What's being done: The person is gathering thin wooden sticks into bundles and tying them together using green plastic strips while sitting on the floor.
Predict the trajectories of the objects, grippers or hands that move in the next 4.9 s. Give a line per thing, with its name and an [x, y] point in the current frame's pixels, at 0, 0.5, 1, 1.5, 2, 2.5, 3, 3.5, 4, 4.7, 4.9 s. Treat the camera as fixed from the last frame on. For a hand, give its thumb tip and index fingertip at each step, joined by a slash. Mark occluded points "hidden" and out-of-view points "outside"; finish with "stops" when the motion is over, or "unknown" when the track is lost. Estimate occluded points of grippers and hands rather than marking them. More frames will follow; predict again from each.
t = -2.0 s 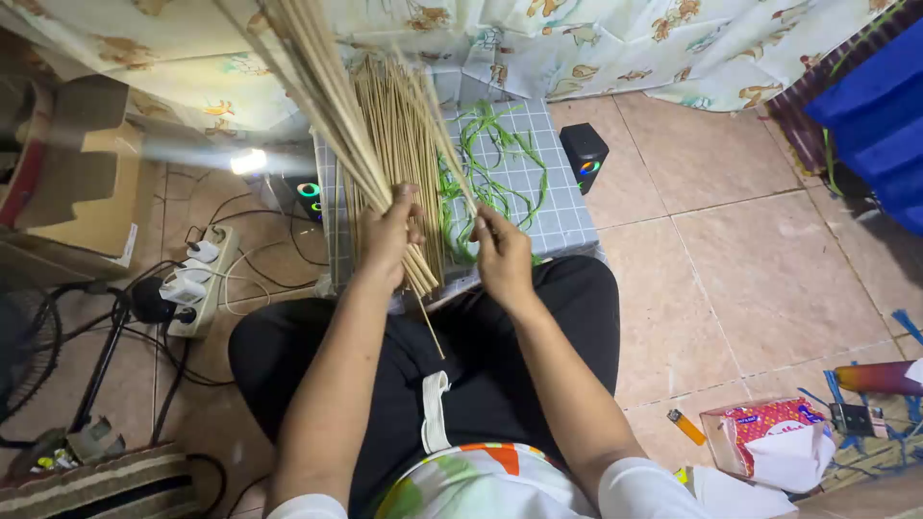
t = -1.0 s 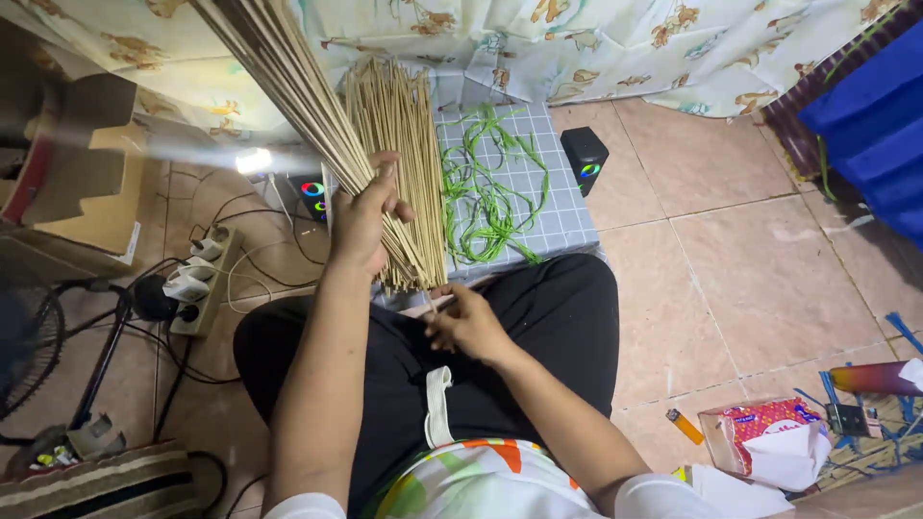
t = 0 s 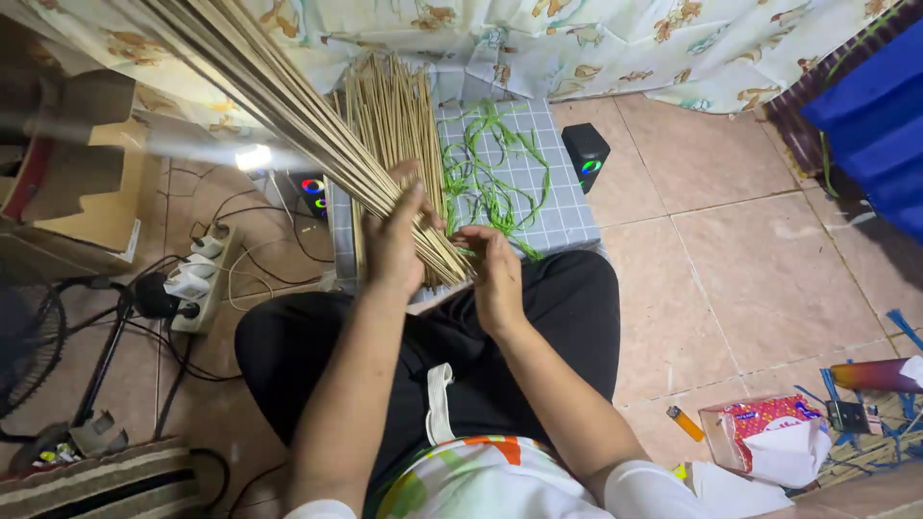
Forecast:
bundle of thin wooden sticks: [317, 130] [335, 132] [324, 135] [315, 135] [265, 137] [313, 145] [341, 147] [339, 146] [309, 146] [519, 133] [500, 128]
thin wooden stick: hidden hidden hidden hidden hidden [427, 167] [428, 126] hidden hidden hidden hidden
left hand: [418, 181]/[418, 163] [435, 199]/[445, 188] [428, 195]/[433, 183] [440, 208]/[450, 200] [371, 204]/[374, 197] [394, 217]/[403, 215] [426, 211]/[436, 211] [420, 193]/[440, 219] [434, 195]/[432, 202] [491, 287]/[490, 257] [480, 253]/[481, 248]
right hand: [500, 236]/[458, 231] [461, 242]/[444, 228] [464, 250]/[452, 233] [493, 232]/[447, 238] [420, 246]/[436, 242] [452, 233]/[454, 227] [513, 249]/[505, 240] [464, 261]/[454, 256] [527, 236]/[471, 224] [443, 209]/[457, 187] [439, 161]/[450, 150]

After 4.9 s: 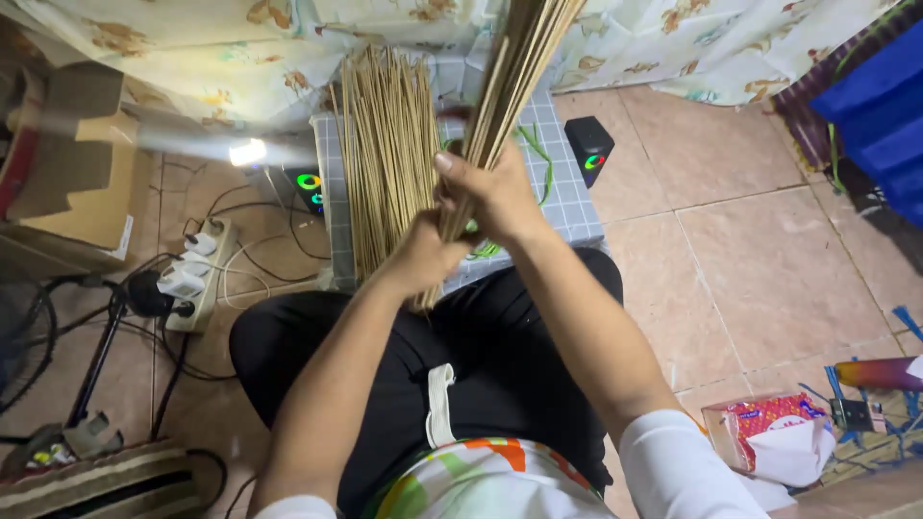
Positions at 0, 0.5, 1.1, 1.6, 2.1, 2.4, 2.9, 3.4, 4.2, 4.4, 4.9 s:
bundle of thin wooden sticks: [493, 115] [200, 81] [383, 83] [321, 77] [398, 86] [440, 95] [302, 128] [258, 133] [354, 109] [313, 127] [233, 244]
green plastic strip: hidden hidden [467, 119] [512, 140] [531, 188] [476, 195] [512, 243] [537, 243] [441, 284] [438, 276] [519, 179]
left hand: [476, 245]/[476, 240] [308, 151]/[307, 136] [423, 147]/[418, 152] [378, 151]/[386, 151] [423, 170]/[430, 170] [444, 183]/[441, 201] [370, 161]/[395, 198] [395, 180]/[404, 209] [418, 185]/[285, 151] [434, 234]/[465, 168] [403, 256]/[389, 245]
right hand: [429, 152]/[441, 140] [498, 191]/[501, 170] [487, 120]/[476, 111] [617, 135]/[619, 133] [664, 214]/[662, 205] [463, 207]/[458, 147] [409, 262]/[408, 227] [500, 187]/[434, 183] [452, 249]/[461, 249] [443, 255]/[464, 259] [530, 192]/[535, 144]

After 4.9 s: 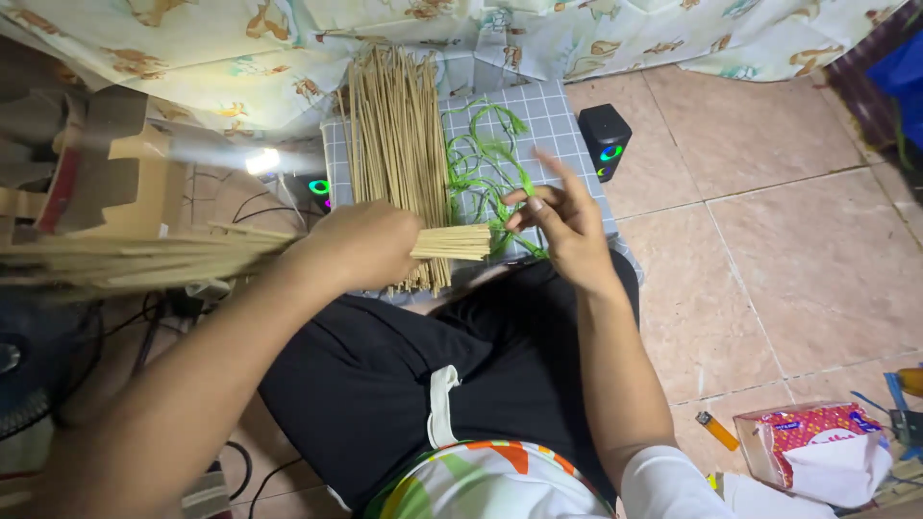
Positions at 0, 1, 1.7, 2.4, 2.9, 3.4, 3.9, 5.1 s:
bundle of thin wooden sticks: [245, 257] [251, 245] [237, 246] [242, 226] [243, 236] [236, 230] [248, 246] [317, 324]
green plastic strip: [522, 187] [461, 220] [454, 192] [455, 200] [457, 196] [455, 195] [452, 203] [444, 262]
left hand: [407, 266]/[395, 255] [420, 211]/[431, 201] [412, 192]/[415, 207] [411, 186]/[419, 198] [416, 183]/[418, 199] [414, 179]/[416, 190] [407, 189]/[411, 159] [439, 290]/[419, 273]
right hand: [534, 201]/[538, 152] [471, 255]/[464, 242] [458, 278]/[469, 288] [477, 301]/[494, 305] [471, 297]/[479, 296] [469, 281]/[480, 286] [446, 284]/[455, 294] [463, 278]/[471, 285]

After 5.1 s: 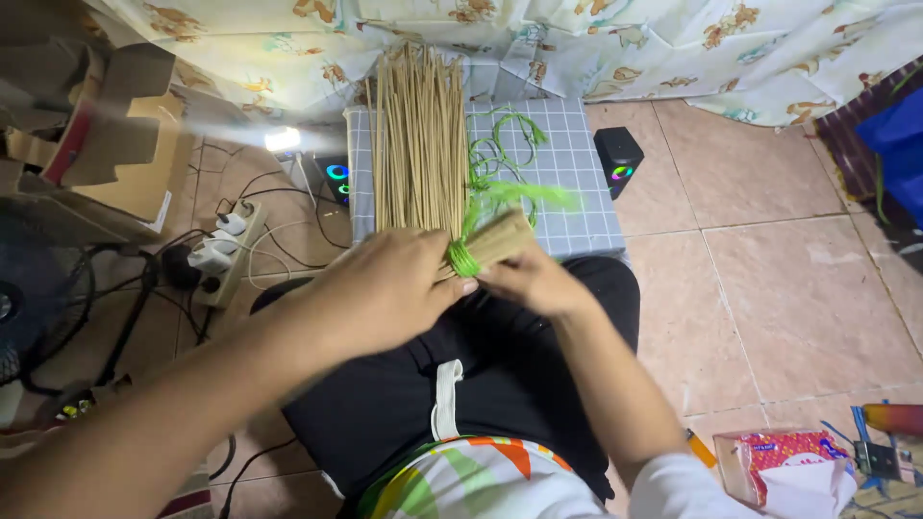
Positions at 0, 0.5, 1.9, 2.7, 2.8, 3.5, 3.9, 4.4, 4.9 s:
bundle of thin wooden sticks: [332, 306] [444, 317] [427, 292] [435, 292] [436, 294] [437, 286] [442, 286] [434, 291] [434, 291]
green plastic strip: [463, 257] [510, 210] [486, 219] [491, 224] [488, 221] [480, 206] [492, 192] [477, 195] [475, 194]
left hand: [461, 282]/[438, 264] [499, 205]/[493, 237] [484, 212]/[492, 204] [471, 163]/[466, 188] [475, 169]/[473, 195] [472, 202]/[480, 201] [481, 192]/[489, 179] [466, 198]/[478, 192] [459, 204]/[476, 209]
right hand: [478, 275]/[485, 282] [510, 196]/[514, 226] [467, 200]/[468, 184] [455, 210]/[459, 199] [457, 216]/[459, 204] [490, 183]/[483, 201] [498, 177]/[494, 184] [492, 205]/[528, 161] [481, 213]/[483, 181]

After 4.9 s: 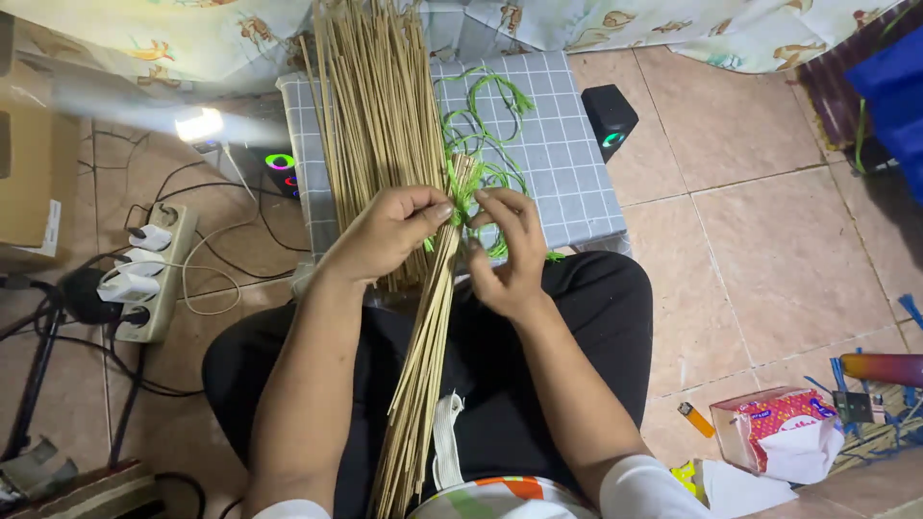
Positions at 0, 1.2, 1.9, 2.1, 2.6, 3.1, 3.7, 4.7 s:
bundle of thin wooden sticks: [428, 334] [427, 333] [472, 323] [589, 127] [570, 122] [556, 126] stops
green plastic strip: [460, 202] [454, 215] [584, 168] [583, 178] [580, 200] [577, 217] stops
left hand: [440, 211]/[459, 214] [418, 190]/[424, 202] [394, 175]/[393, 153] [298, 156]/[294, 136] [361, 192]/[335, 189] [382, 193]/[345, 192] [374, 206]/[344, 186] [367, 201]/[328, 162]
right hand: [472, 230]/[474, 194] [501, 238]/[510, 265] [560, 189]/[562, 185] [653, 241]/[671, 227] [573, 196]/[587, 160] [478, 210]/[487, 189] [381, 269]/[385, 212] [398, 265]/[390, 229]

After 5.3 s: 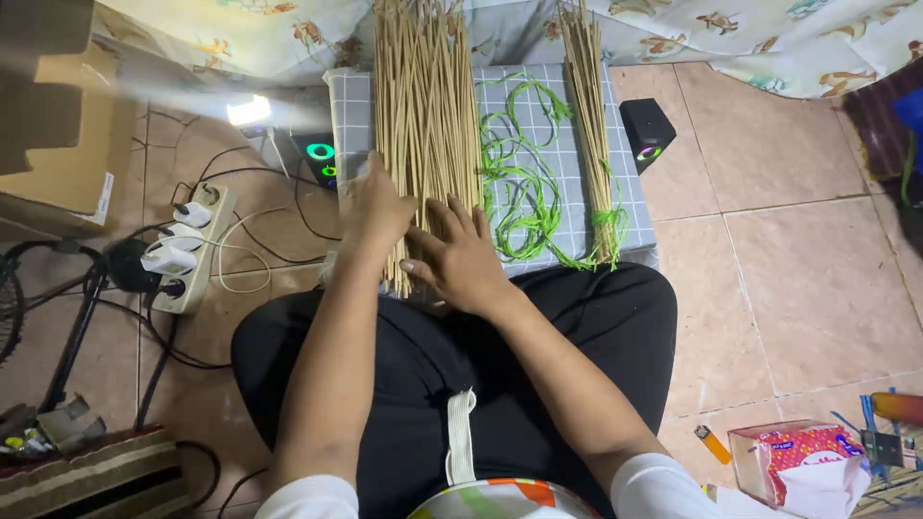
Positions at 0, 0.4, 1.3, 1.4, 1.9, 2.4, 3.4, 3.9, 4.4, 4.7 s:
bundle of thin wooden sticks: [394, 144] [398, 140] [387, 133] [387, 135] [379, 134] [381, 139] [394, 198] [501, 70] [439, 68] [411, 75]
left hand: [407, 198]/[373, 154] [407, 195]/[373, 147] [394, 188]/[387, 182] [395, 190]/[383, 182] [393, 180]/[371, 172] [401, 193]/[365, 176] [421, 232]/[428, 245] [470, 190]/[449, 153] [438, 163]/[426, 159] [434, 161]/[424, 157]
right hand: [401, 265]/[411, 233] [407, 254]/[418, 239] [411, 249]/[413, 226] [412, 249]/[412, 225] [413, 247]/[413, 221] [413, 248]/[415, 222] [442, 227]/[431, 195] [406, 129]/[400, 59] [372, 118]/[375, 85] [364, 126]/[361, 95]

